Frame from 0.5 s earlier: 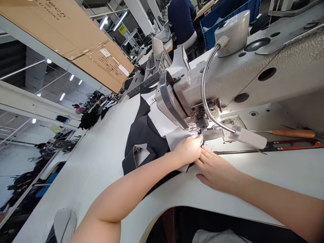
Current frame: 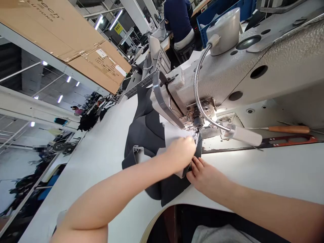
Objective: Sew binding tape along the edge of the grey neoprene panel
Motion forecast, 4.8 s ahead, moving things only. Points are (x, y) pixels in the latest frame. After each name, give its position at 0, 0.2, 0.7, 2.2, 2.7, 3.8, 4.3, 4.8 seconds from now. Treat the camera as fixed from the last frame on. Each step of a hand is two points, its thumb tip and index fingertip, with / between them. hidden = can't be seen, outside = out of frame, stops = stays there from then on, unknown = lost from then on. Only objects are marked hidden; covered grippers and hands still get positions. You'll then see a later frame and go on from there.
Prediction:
black and grey neoprene panel: (151, 137) (150, 137) (150, 140) (150, 138) (150, 140) (149, 135) (150, 157) (151, 154)
left hand: (184, 149)/(188, 149) (188, 151)/(192, 148) (192, 150)/(196, 137) (191, 141)/(195, 133) (191, 144)/(196, 140) (180, 141)/(184, 143) (192, 155)/(196, 138) (193, 148)/(199, 136)
right hand: (194, 176)/(191, 171) (196, 175)/(194, 174) (197, 174)/(189, 166) (201, 146)/(198, 147) (197, 167)/(191, 160) unknown

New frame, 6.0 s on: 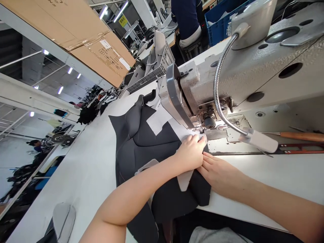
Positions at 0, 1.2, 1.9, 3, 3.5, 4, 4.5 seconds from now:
black and grey neoprene panel: (153, 151) (152, 151) (151, 150) (149, 151) (150, 150) (151, 148) (150, 139)
left hand: (196, 152)/(204, 139) (194, 160)/(200, 147) (191, 159)/(200, 144) (179, 180)/(179, 167) (192, 158)/(195, 156) (193, 157)/(202, 151) (194, 142)/(200, 137)
right hand: (206, 178)/(192, 166) (211, 154)/(211, 154) (203, 182)/(194, 171) (195, 190)/(185, 183) (196, 194)/(187, 179) (199, 193)/(189, 179) (198, 170)/(190, 159)

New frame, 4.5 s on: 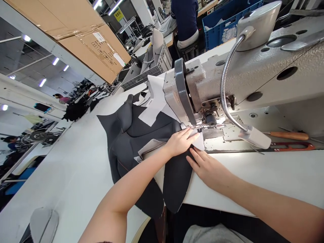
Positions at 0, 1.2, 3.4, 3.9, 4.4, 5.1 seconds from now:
black and grey neoprene panel: (148, 136) (144, 129) (136, 158) (138, 167) (138, 170) (141, 166)
left hand: (192, 140)/(198, 136) (193, 127)/(196, 126) unknown
right hand: (196, 168)/(188, 157) (207, 149)/(203, 142) (186, 151)/(179, 143) (189, 146)/(181, 147) (191, 144)/(191, 148) (197, 160)/(192, 152)

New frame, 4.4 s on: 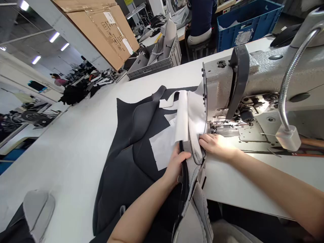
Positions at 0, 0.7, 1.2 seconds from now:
black and grey neoprene panel: (151, 161) (154, 156) (163, 150)
left hand: (188, 147)/(186, 140) (199, 145)/(205, 137) (208, 129)/(208, 133)
right hand: (206, 141)/(204, 145) (212, 157)/(206, 148) (221, 142)/(215, 137)

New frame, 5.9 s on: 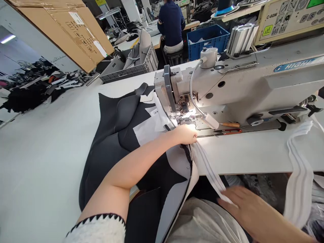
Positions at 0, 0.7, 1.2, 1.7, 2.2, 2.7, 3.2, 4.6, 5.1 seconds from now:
black and grey neoprene panel: (135, 144) (134, 144) (132, 143) (136, 145) (136, 149) (136, 148) (138, 142) (136, 138) (135, 138)
white striped binding tape: (215, 179) (195, 165) (189, 160) (194, 161) (189, 150) (191, 151) (194, 159) (196, 161) (193, 160)
left hand: (195, 141)/(194, 141) (177, 135)/(174, 135) (173, 133)/(167, 133) (175, 133)/(175, 137) (178, 137)/(178, 138) (179, 135)/(177, 138) (179, 130)/(178, 129) (176, 148)/(180, 138) (177, 148)/(179, 139)
right hand: (225, 203)/(214, 197) (184, 135)/(181, 131) (180, 140)/(180, 126) (182, 141)/(179, 128) (184, 133)/(179, 127) (183, 130)/(179, 127) (186, 135)/(187, 139) (195, 153)/(189, 159) (182, 133)/(178, 132)

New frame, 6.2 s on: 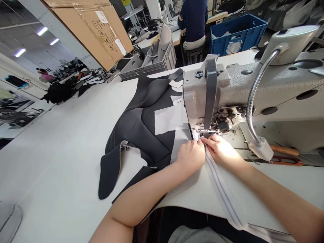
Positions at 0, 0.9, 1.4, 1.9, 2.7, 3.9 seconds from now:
black and grey neoprene panel: (152, 136) (149, 146) (150, 144) (151, 138) (152, 132) (147, 135)
white striped binding tape: (223, 189) (227, 203) (229, 195) (219, 196) (225, 194) (229, 199)
left hand: (199, 147)/(199, 143) (209, 204)/(209, 193) (201, 175)/(201, 153) (197, 163)/(199, 146) (200, 155)/(200, 140) (192, 171)/(202, 151)
right hand: (206, 144)/(199, 139) (200, 163)/(202, 169) (210, 146)/(205, 141) (204, 147)/(201, 140) (206, 145)/(200, 140) (207, 147)/(211, 152)

